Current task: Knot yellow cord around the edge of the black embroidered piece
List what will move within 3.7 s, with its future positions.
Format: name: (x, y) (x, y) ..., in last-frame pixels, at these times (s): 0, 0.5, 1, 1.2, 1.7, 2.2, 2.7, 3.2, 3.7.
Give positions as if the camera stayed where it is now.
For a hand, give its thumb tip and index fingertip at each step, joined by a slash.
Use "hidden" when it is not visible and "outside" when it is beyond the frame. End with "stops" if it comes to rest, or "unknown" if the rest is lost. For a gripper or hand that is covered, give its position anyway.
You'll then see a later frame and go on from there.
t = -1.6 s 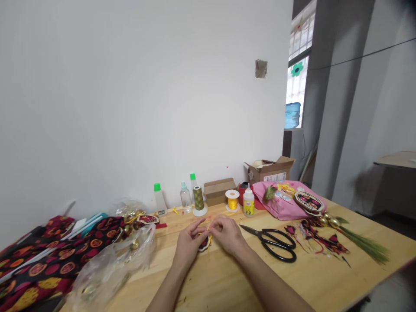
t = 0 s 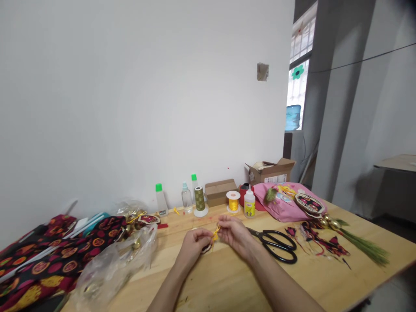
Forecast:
left hand: (213, 238)/(215, 237) (214, 233)/(216, 232) (217, 236)/(220, 235) (219, 238)/(223, 240) (215, 235)/(218, 239) (212, 232)/(214, 234) (211, 231)/(212, 237) (209, 229)/(211, 229) (209, 229)/(210, 230)
right hand: (219, 224)/(220, 219) (218, 223)/(220, 220) (217, 223)/(222, 227) (218, 219)/(220, 227) (221, 219)/(223, 220) (214, 228)/(212, 231) (211, 230)/(211, 239) (211, 227)/(210, 229) (212, 223)/(213, 230)

